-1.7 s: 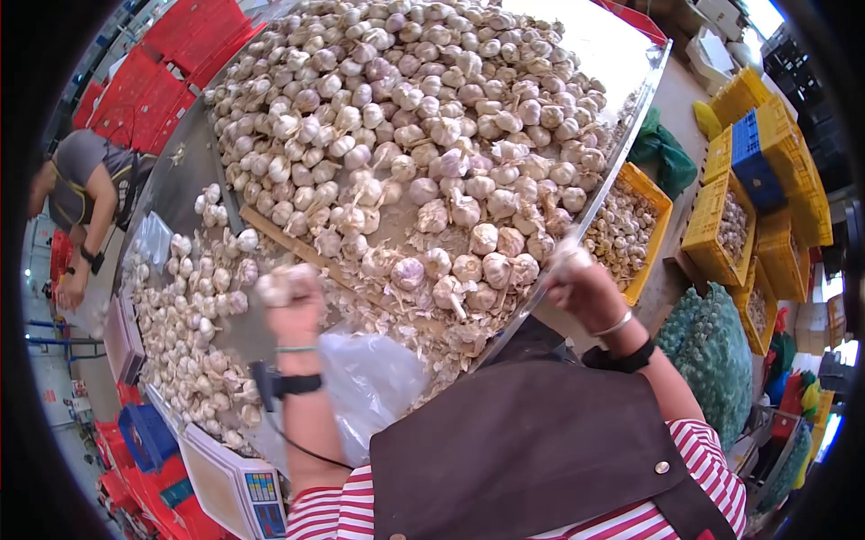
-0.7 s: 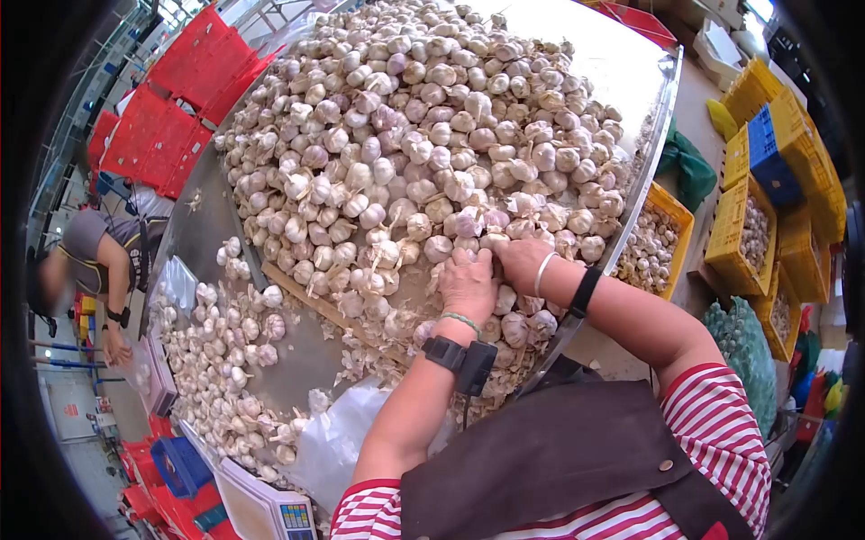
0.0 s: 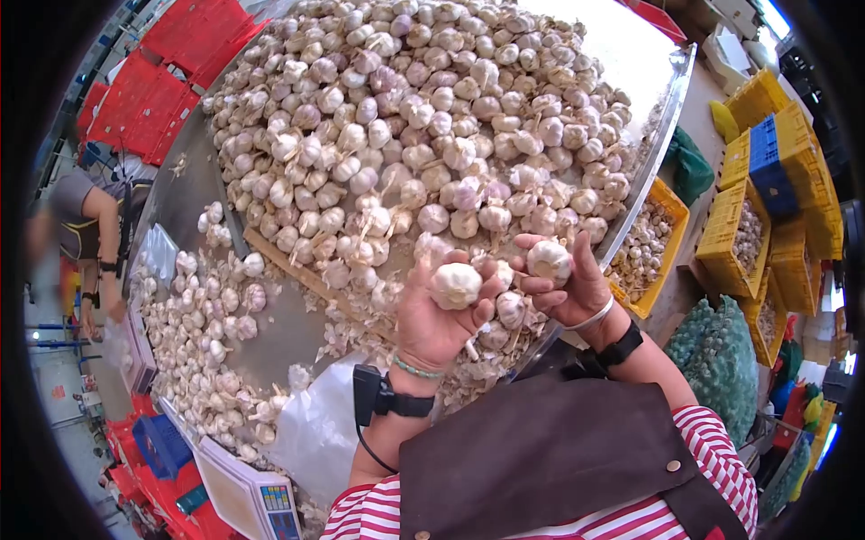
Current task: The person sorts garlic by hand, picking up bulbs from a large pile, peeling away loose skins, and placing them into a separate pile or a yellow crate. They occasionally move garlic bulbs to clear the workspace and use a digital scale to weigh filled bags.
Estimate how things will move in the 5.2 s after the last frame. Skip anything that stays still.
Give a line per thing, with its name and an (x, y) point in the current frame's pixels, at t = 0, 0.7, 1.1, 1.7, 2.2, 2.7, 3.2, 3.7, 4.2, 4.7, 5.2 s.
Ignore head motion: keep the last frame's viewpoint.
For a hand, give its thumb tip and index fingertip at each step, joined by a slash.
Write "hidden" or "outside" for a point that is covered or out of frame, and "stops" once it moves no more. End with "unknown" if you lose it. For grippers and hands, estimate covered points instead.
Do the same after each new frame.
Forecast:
white garlic bulb: (456, 285) (450, 383) hidden hidden hidden hidden hidden hidden hidden hidden hidden
white garlic bulb: (549, 262) (449, 355) hidden hidden hidden hidden hidden hidden hidden hidden hidden
white garlic bulb: hidden hidden hidden (413, 307) (304, 358) hidden hidden hidden hidden hidden hidden
white garlic bulb: (517, 281) (517, 281) (490, 270) (495, 267) (285, 339) hidden hidden hidden hidden hidden hidden
purple-tinged garlic bulb: (419, 310) (419, 310) (419, 310) (419, 310) (419, 310) (391, 291) (438, 344) (439, 322) (445, 343) (439, 355) hidden
papery garlic bulb: hidden (446, 298) (446, 298) (446, 298) (434, 296) (472, 265) (459, 305) (447, 344) (435, 379) (428, 394) hidden
long-stemmed garlic bulb: hidden hidden hidden hidden hidden hidden (518, 276) (509, 294) (495, 308) (399, 368) hidden
left hand: (423, 261)/(463, 251) (401, 333)/(452, 328) (326, 315)/(309, 294) (374, 292)/(421, 289) (277, 334)/(287, 322) (398, 301)/(386, 280) (442, 347)/(445, 336) (433, 330)/(438, 301) (419, 334)/(459, 324) (368, 358)/(438, 343) (302, 315)/(289, 303)
right hand: (582, 225)/(522, 238) (474, 362)/(459, 317) (503, 288)/(484, 270) (512, 247)/(477, 264) (440, 304)/(427, 286) (485, 246)/(450, 261) (513, 313)/(505, 301) (527, 307)/(491, 268) (511, 339)/(483, 275) (459, 356)/(440, 310) (524, 286)/(524, 270)

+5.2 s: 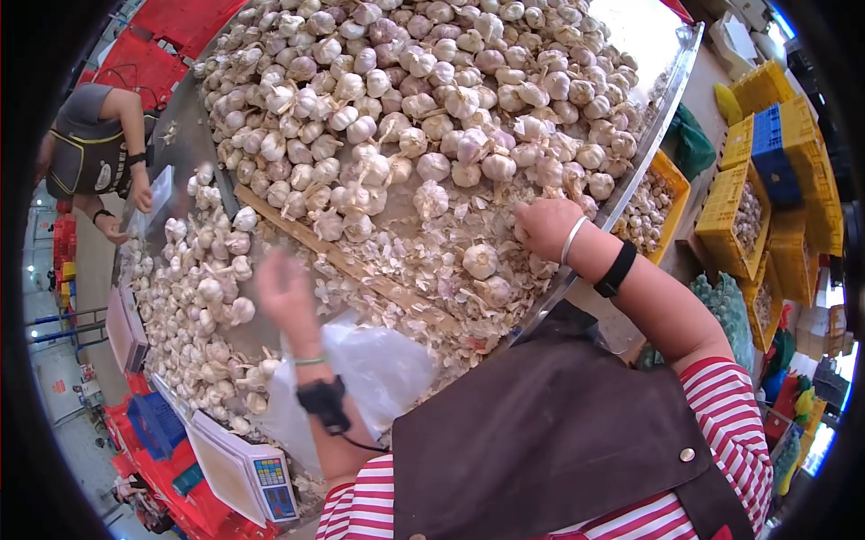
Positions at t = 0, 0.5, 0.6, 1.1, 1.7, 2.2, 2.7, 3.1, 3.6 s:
cream garlic bulb: (480, 261) (480, 270) (479, 272) (422, 258) (442, 283) (460, 305) (470, 337) (420, 353) (419, 405)
pinkish garlic bulb: (496, 290) (496, 290) (496, 290) (496, 290) (504, 289) (472, 262) (479, 297) (409, 305) (401, 375)
small white garlic bulb: hidden (527, 224) (532, 215) (549, 229) (572, 249) (582, 274) (536, 294) (516, 289) hidden
pinkish garlic bulb: hidden (542, 261) (542, 261) (540, 259) (545, 230) (564, 230) (518, 248) (496, 248) (402, 399)
left hand: (293, 269)/(279, 257) (484, 276)/(483, 253) (482, 281)/(479, 257) (393, 246)/(424, 231) (500, 308)/(506, 277) (457, 255)/(482, 242) (437, 283)/(484, 281) (386, 306)/(417, 283) (361, 356)/(419, 331)
right hand: (530, 239)/(529, 222) (532, 233)/(530, 210) (543, 223)/(531, 202) (545, 264)/(544, 248) (561, 239)/(537, 217) (595, 205)/(535, 227) (540, 250)/(501, 229) (503, 242)/(483, 237) (411, 421)/(366, 359)

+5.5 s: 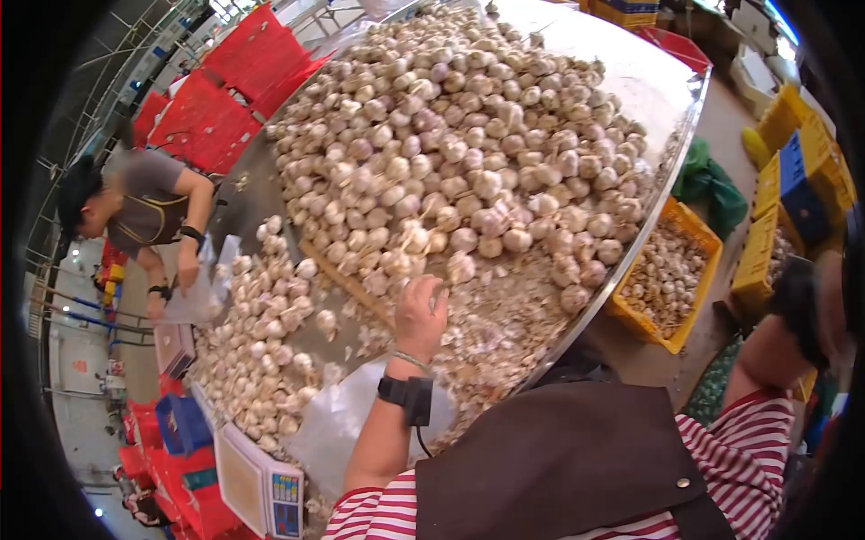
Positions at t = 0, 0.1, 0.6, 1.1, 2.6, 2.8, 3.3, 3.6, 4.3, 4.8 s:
purple garlic bulb: hidden hidden (485, 219) (529, 231) (385, 329) hidden hidden hidden hidden hidden
white garlic bulb: hidden hidden hidden (412, 205) (356, 342) (255, 340) hidden hidden hidden hidden
tan garlic bulb: hidden hidden hidden hidden hidden hidden hidden hidden (541, 243) (627, 249)
left hand: (454, 289)/(448, 274) (465, 278)/(458, 260) (479, 272)/(470, 261) (422, 213)/(409, 200) (337, 340)/(359, 330) (272, 332)/(262, 326) (498, 284)/(470, 252) (469, 256)/(443, 235) (443, 253)/(423, 232) (444, 287)/(434, 262)

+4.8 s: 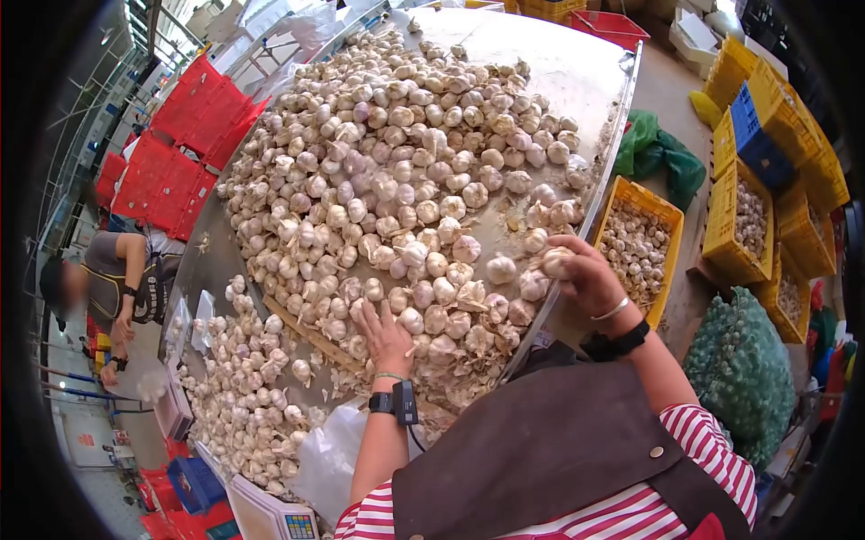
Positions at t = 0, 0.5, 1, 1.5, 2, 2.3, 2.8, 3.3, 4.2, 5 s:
tan garlic bulb: (557, 262) (660, 229) hidden hidden hidden hidden hidden hidden hidden hidden
white garlic bulb: hidden (415, 253) (391, 252) (418, 264) (447, 278) (443, 301) (464, 353) (411, 383) hidden hidden
white garlic bulb: hidden hidden hidden (460, 236) (452, 245) (447, 265) (494, 332) (437, 359) hidden hidden
pinkish garlic bulb: hidden hidden (520, 180) (534, 157) (513, 194) (497, 221) (463, 278) (386, 363) hidden hidden
loose-skinned garlic bulb: hidden hidden hidden hidden hidden hidden hidden hidden (471, 196) (485, 293)
left hand: (397, 323)/(383, 301) (418, 261)/(402, 249) (382, 251)/(391, 246) (474, 252)/(475, 238) (445, 241)/(450, 230) (424, 264)/(437, 245) (412, 295)/(486, 287) (364, 350)/(406, 332) (408, 293)/(411, 284) (481, 299)/(480, 269)
right hand: (566, 259)/(550, 242) (664, 205)/(659, 205) (539, 193)/(535, 190) (536, 140)/(524, 152) (521, 181)/(517, 176) (524, 190)/(516, 180) (482, 301)/(460, 263) (486, 300)/(481, 284) (479, 205)/(470, 189) (504, 293)/(478, 274)

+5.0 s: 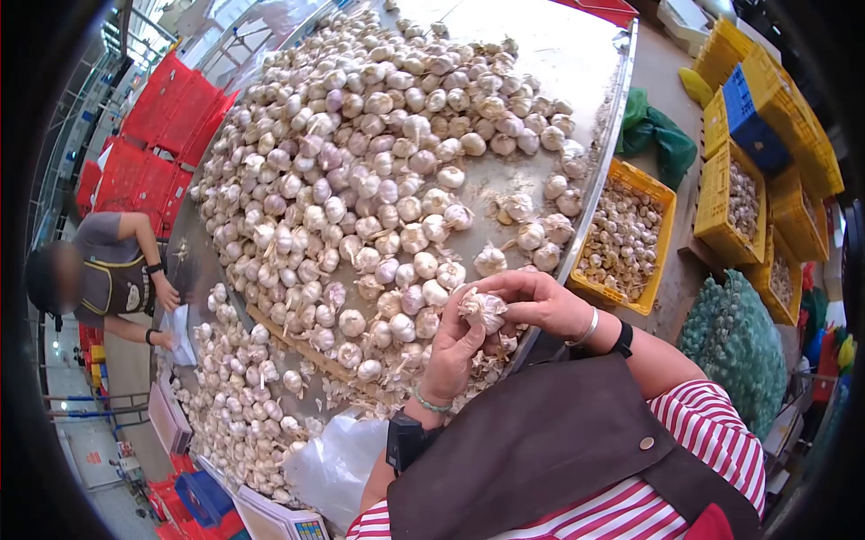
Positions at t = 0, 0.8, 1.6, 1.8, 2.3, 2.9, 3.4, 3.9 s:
white garlic bulb: hidden hidden (478, 189) (454, 213) (415, 318) (322, 395) hidden hidden
left hand: (479, 319)/(476, 282) (442, 305)/(433, 277) (433, 275)/(428, 255) (446, 266)/(445, 257) (394, 296)/(416, 289) (289, 399)/(304, 377) (285, 423)/(260, 439) (244, 400)/(227, 413)
right hand: (503, 310)/(474, 288) (595, 199)/(587, 189) (472, 165)/(461, 182) (462, 216)/(450, 204) (462, 224)/(443, 208) (443, 309)/(429, 288) (514, 275)/(514, 268) (528, 259)/(533, 255)

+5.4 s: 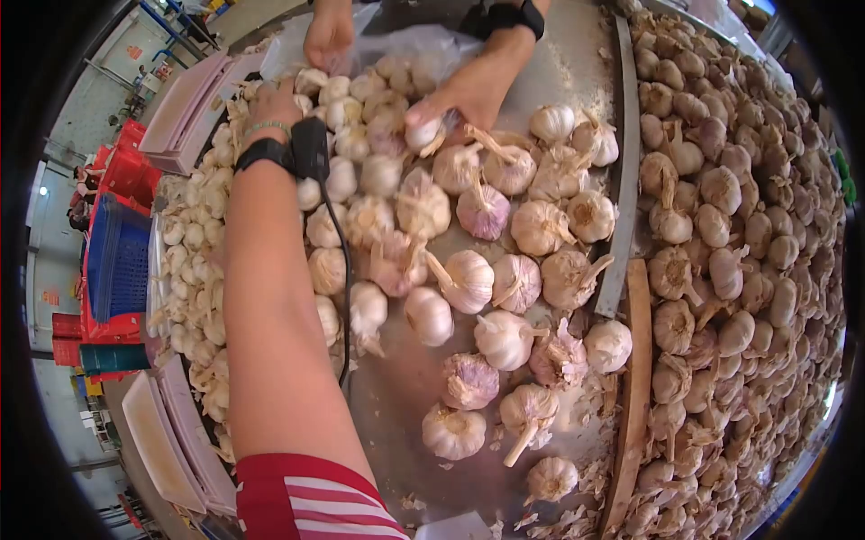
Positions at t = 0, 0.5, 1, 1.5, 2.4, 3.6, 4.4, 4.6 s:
tan garlic bulb: hidden hidden (263, 117) outside outside hidden hidden hidden
left hand: (299, 108)/(290, 76) (280, 113)/(282, 83) (254, 127)/(249, 121) outside outside/(710, 533) (716, 487)/(732, 460) (714, 487)/(724, 461) (718, 487)/(720, 467)
right hand: (715, 537)/(719, 534) (714, 539)/(719, 534) (712, 539)/(714, 537) outside outside unknown

